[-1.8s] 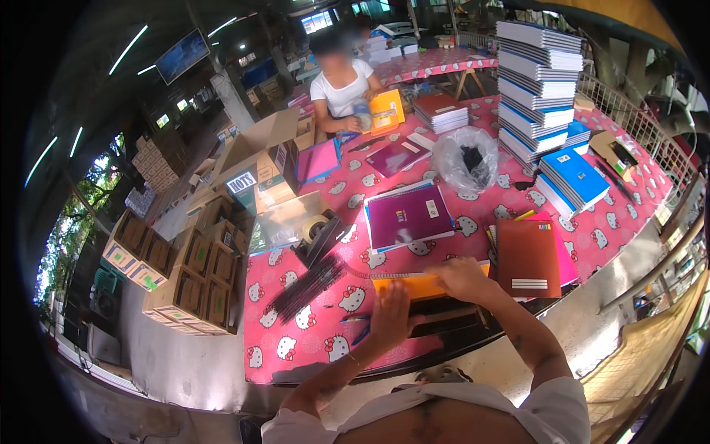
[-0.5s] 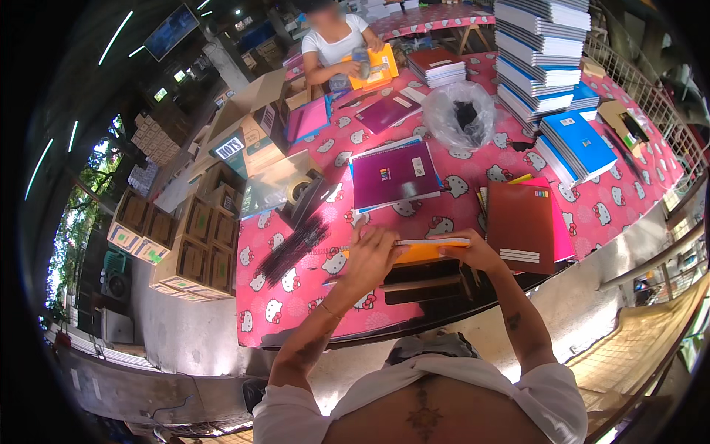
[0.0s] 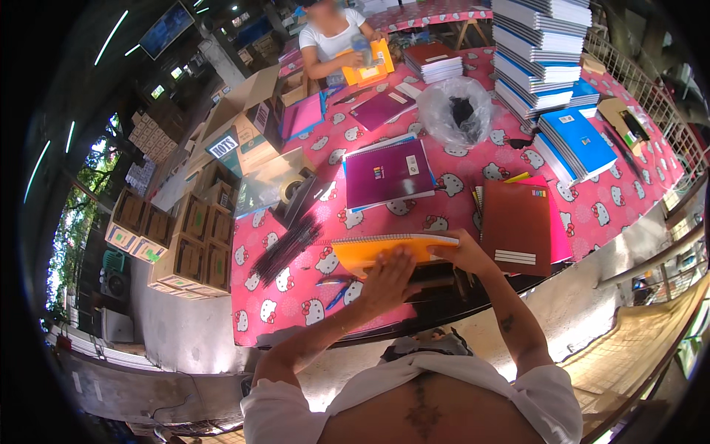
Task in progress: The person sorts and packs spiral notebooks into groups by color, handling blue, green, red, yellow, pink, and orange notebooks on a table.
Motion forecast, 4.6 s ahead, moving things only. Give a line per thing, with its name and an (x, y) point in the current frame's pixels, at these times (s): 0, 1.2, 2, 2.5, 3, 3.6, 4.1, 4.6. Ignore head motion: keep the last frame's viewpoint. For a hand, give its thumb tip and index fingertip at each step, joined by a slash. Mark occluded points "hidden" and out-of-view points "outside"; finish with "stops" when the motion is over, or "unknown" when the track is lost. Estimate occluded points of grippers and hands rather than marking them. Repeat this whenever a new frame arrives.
orange spiral notebook: (394, 250) (398, 253) (434, 250) (438, 252) (467, 211) (528, 223) stops
purple spiral notebook: (387, 173) (387, 173) (387, 173) (387, 173) (387, 173) (397, 157) (404, 198) (452, 236)
blue-handled pliers: (337, 289) (337, 289) (363, 288) (365, 274) (349, 284) (333, 293) stops
left hand: (417, 279)/(407, 243) (432, 245)/(406, 204) (346, 283)/(360, 277) (345, 270)/(362, 266) (340, 285)/(339, 272) (386, 182)/(391, 171) (355, 195)/(353, 178) (398, 236)/(401, 219)
right hand: (431, 248)/(426, 236) (438, 261)/(434, 240) (378, 249)/(373, 237) (373, 250)/(376, 244) (502, 200)/(505, 195) (471, 188)/(453, 194) (459, 213)/(454, 201) (492, 251)/(490, 245)

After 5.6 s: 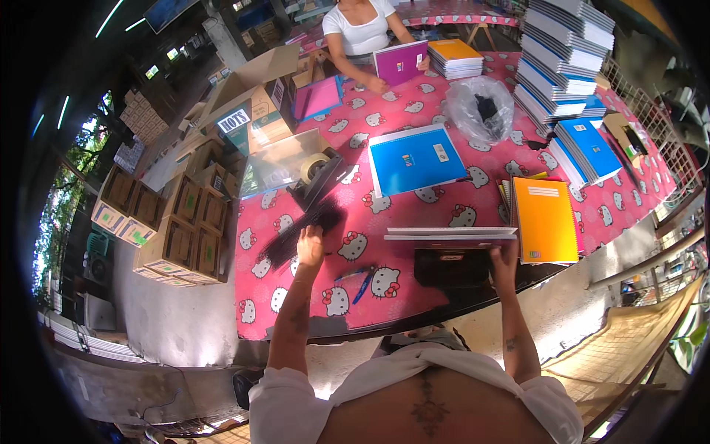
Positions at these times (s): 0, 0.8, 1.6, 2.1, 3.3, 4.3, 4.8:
purple spiral notebook: (451, 238) (459, 235) (462, 232) (466, 235) (448, 231) stops
black spiral binding coil: hidden hidden (372, 228) (383, 224) (400, 220) (409, 218) (411, 220)
left hand: (322, 235)/(319, 231) (361, 242)/(359, 223) (384, 236)/(383, 225) (384, 230)/(383, 219) (403, 225)/(398, 216) (422, 245)/(405, 208) (422, 244)/(412, 216)
right hand: (493, 246)/(506, 228) (401, 230)/(403, 223) (405, 224)/(402, 219) (408, 232)/(404, 226) (432, 233)/(427, 222) (434, 230)/(430, 220) (457, 232)/(457, 223)

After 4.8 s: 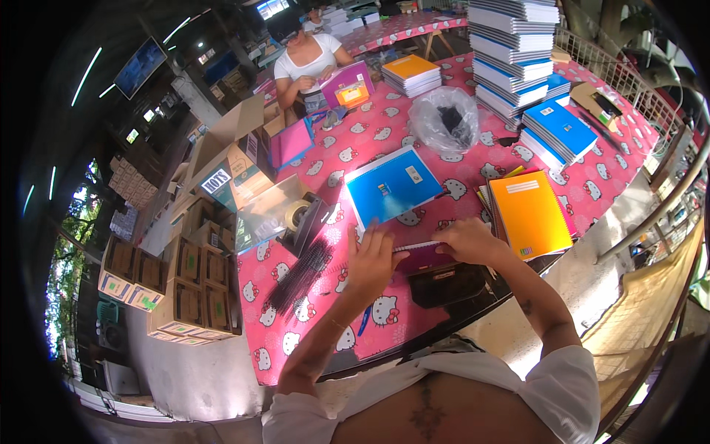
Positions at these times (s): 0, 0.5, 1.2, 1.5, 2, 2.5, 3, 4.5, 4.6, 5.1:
purple spiral notebook: (427, 254) (430, 255) (452, 254) (447, 253) (429, 250) (432, 251) (431, 248) (459, 256) stops
blue-handled pliers: (365, 319) (365, 319) (365, 319) (365, 319) (365, 319) (365, 319) (365, 319) (366, 306) (383, 300) (377, 285)
black spiral binding coil: (394, 248) (373, 254) (417, 256) (409, 256) (424, 237) (424, 237) (425, 237) (460, 246) stops
left hand: (409, 268)/(394, 243) (424, 268)/(402, 236) (448, 252)/(437, 235) (450, 256)/(439, 245) (462, 269)/(439, 235) (475, 261)/(457, 222) (488, 258)/(471, 218) (360, 302)/(360, 294) (362, 292)/(375, 288) (373, 276)/(383, 275)
right hand: (440, 249)/(438, 240) (438, 250)/(437, 240) (479, 256)/(471, 222) (469, 255)/(466, 250) (467, 253)/(462, 246) (469, 255)/(462, 248) (472, 259)/(464, 245) (401, 253)/(399, 241) (403, 257)/(406, 249) (400, 257)/(405, 252)

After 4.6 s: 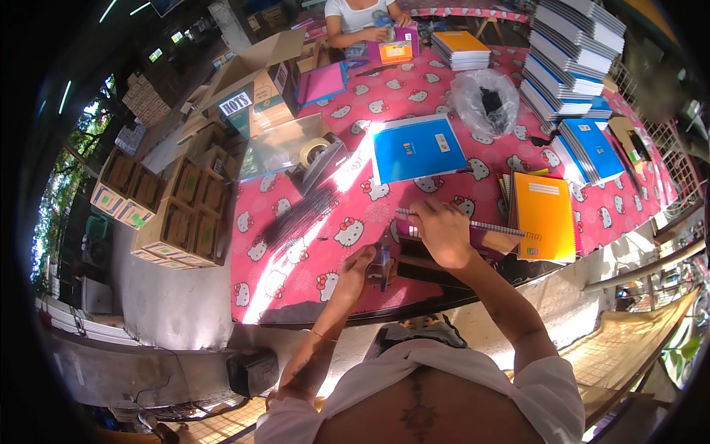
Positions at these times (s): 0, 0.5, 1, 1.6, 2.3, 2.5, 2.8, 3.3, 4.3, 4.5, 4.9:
orange spiral notebook: (545, 216) (545, 216) (545, 216) (570, 233) (599, 253) hidden hidden hidden hidden hidden hidden
purple spiral notebook: (468, 235) (469, 237) (453, 232) (535, 198) (549, 231) (563, 250) (562, 253) (561, 256) (533, 205) (543, 201) (543, 201)
blue-handled pliers: (384, 260) (385, 242) (360, 247) (339, 252) stops
stack of multicolored notebooks: (540, 220) (540, 220) (540, 220) (552, 212) (566, 201) (580, 226) (579, 236) (579, 233) (534, 209) stops
black spiral binding coil: (470, 223) (473, 228) (458, 222) (489, 189) (517, 183) (535, 199) (539, 202) (540, 206) (504, 212) (517, 202) (517, 202)
left hand: (362, 247)/(376, 245) (379, 232)/(390, 234) (393, 238)/(393, 219) (517, 206)/(505, 199) (536, 211)/(536, 195) (548, 222)/(550, 203) (552, 227)/(559, 213) (552, 233)/(558, 221) (508, 198)/(492, 176) (404, 183)/(383, 172) (376, 162)/(374, 161)
right hand: (414, 221)/(419, 213) (412, 219)/(419, 215) (543, 192)/(549, 180) (557, 203)/(557, 195) (574, 258)/(589, 237) (579, 274)/(602, 253) (580, 270)/(613, 259) (576, 273)/(599, 260) (541, 179)/(555, 168) (497, 155)/(494, 148) (440, 145)/(438, 150)

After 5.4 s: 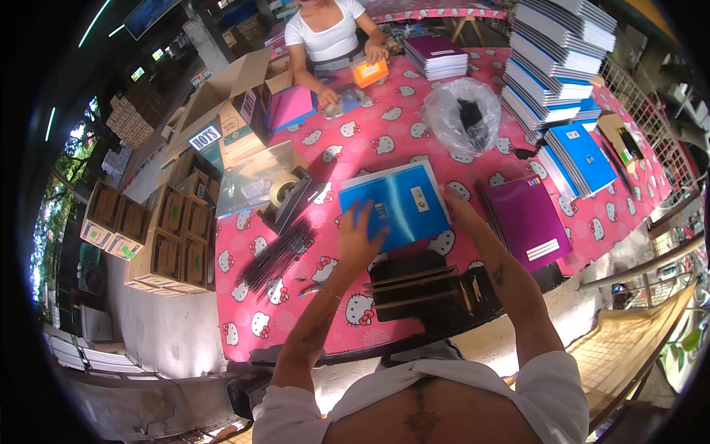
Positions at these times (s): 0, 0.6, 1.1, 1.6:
blue notebook: (394, 208) (388, 203) (386, 202) (368, 194)
left hand: (378, 230)/(363, 209) (386, 222)/(383, 220) (387, 224)/(383, 214) (326, 218)/(320, 198)
right hand: (436, 198)/(437, 192) (447, 243)/(444, 234) (420, 174)/(418, 184) (424, 214)/(419, 184)

